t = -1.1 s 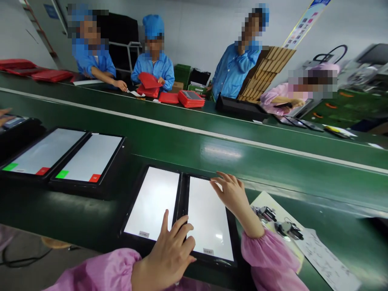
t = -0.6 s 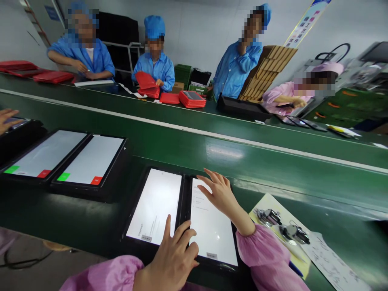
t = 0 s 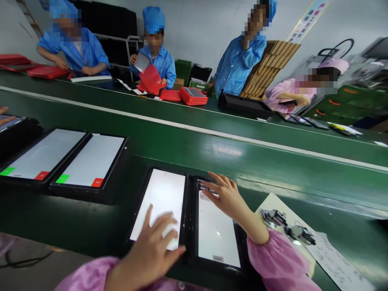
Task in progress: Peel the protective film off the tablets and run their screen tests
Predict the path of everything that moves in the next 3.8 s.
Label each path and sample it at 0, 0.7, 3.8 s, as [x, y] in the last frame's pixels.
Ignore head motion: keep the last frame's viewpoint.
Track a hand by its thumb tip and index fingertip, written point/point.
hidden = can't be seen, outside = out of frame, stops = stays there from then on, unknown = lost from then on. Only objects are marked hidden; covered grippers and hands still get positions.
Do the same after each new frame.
black tray with two tablets: [68, 161] [68, 161] [193, 212]
left hand: [177, 233]/[173, 231] [167, 183]/[167, 174] [138, 162]/[139, 162]
right hand: [205, 189]/[202, 184] [203, 188]/[200, 184] [271, 236]/[255, 218]

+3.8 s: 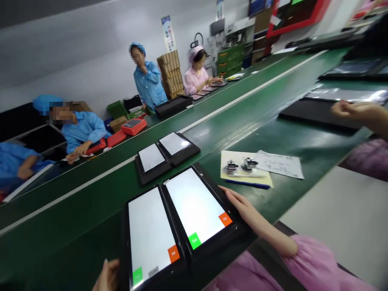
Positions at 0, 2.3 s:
black tray with two tablets: [176, 222] [169, 229]
left hand: [111, 225]/[114, 222] [111, 202]/[123, 206]

